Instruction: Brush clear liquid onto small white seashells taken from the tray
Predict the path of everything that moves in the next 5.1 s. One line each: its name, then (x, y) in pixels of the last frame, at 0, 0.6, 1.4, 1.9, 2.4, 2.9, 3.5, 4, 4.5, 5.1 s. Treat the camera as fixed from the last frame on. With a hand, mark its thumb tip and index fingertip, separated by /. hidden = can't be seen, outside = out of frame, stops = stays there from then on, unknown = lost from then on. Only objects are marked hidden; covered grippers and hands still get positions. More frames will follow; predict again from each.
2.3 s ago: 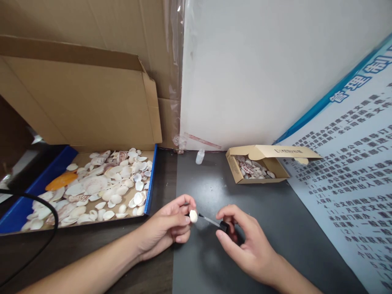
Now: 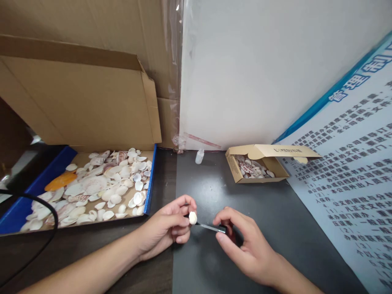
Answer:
applicator brush with black cap: (217, 229) (218, 226) (218, 224) (217, 226) (217, 225) stops
left hand: (193, 224)/(192, 212) (194, 224)/(193, 212) (194, 224)/(193, 212) (198, 221)/(194, 212) (198, 222)/(193, 212) (198, 221)/(194, 212) (200, 222)/(194, 212) (201, 221)/(194, 214) (201, 222)/(194, 215) (199, 225)/(195, 215)
right hand: (220, 233)/(216, 230) (220, 230)/(216, 224) (220, 230)/(217, 223) (220, 230)/(218, 223) (221, 227)/(217, 221) (221, 228)/(217, 222) (220, 229)/(217, 223) (223, 226)/(222, 224) (223, 223)/(221, 221) (221, 225)/(218, 220)

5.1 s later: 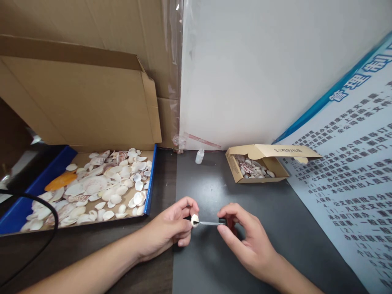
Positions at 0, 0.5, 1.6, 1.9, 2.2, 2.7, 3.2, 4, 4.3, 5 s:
left hand: (199, 225)/(195, 215) (198, 223)/(196, 214) (198, 223)/(194, 217) (198, 222)/(194, 216) (195, 219)/(193, 213) (194, 218)/(192, 213) (194, 218)/(192, 212) (196, 218)/(193, 212) stops

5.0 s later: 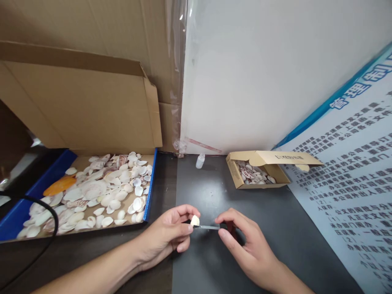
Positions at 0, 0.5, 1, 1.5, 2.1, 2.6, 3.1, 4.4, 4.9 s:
small white seashell: (195, 220) (196, 220) (198, 231) (197, 221) (190, 210) (192, 214) (193, 213) (196, 219) (196, 221)
applicator brush with black cap: (217, 228) (218, 228) (220, 227) (220, 225) (214, 212) (218, 214) (212, 219) (215, 226) (213, 238)
left hand: (199, 229)/(200, 220) (198, 226)/(197, 217) (201, 224)/(199, 228) (199, 217)/(196, 222) (192, 214)/(189, 215) (194, 217)/(189, 219) (196, 218)/(190, 221) (200, 221)/(193, 224) (200, 224)/(193, 226)
right hand: (220, 231)/(216, 229) (223, 229)/(217, 227) (225, 229)/(219, 227) (224, 229)/(217, 223) (216, 219)/(210, 212) (221, 222)/(221, 216) (215, 225)/(218, 223) (226, 233)/(215, 235) (227, 242)/(214, 246)

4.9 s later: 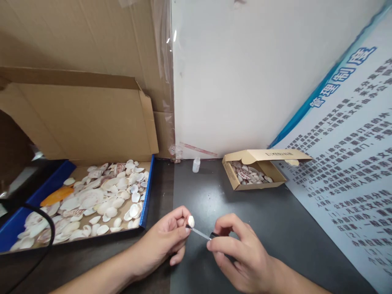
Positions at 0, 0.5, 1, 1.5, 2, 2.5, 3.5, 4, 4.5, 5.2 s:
applicator brush with black cap: (208, 238) (212, 228) (211, 227) (209, 234) (211, 237) (213, 227) (205, 235) (204, 235) (202, 237) (202, 231)
left hand: (195, 223)/(189, 227) (195, 226)/(188, 228) (195, 224)/(188, 228) (189, 228)/(186, 226) (195, 228)/(188, 229) (195, 228)/(188, 230) (193, 223)/(188, 224) (191, 220)/(187, 223) (189, 220)/(184, 223) (188, 220)/(183, 223)
right hand: (223, 241)/(209, 245) (227, 239)/(211, 242) (226, 237)/(210, 241) (225, 242)/(208, 250) (226, 243)/(210, 251) (227, 236)/(211, 238) (213, 248)/(202, 251) (215, 248)/(202, 252) (212, 253)/(198, 252) (212, 251)/(197, 248)

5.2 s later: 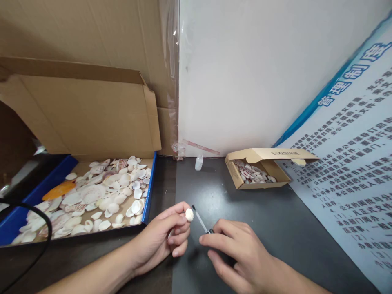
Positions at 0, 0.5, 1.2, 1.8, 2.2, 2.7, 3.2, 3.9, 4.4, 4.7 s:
small white seashell: (189, 215) (190, 215) (190, 216) (190, 216) (190, 216) (190, 216) (191, 217) (194, 222) stops
left hand: (191, 218)/(186, 221) (192, 217)/(187, 221) (191, 220)/(187, 222) (192, 220)/(188, 221) (192, 221)/(188, 222) (192, 221)/(188, 222) (193, 221)/(188, 222) (199, 223)/(191, 228) stops
right hand: (216, 250)/(201, 247) (216, 248)/(202, 245) (213, 248)/(209, 252) (214, 247)/(208, 247) (214, 247)/(207, 249) (216, 248)/(206, 248) (216, 247)/(207, 247) (222, 246)/(209, 243) stops

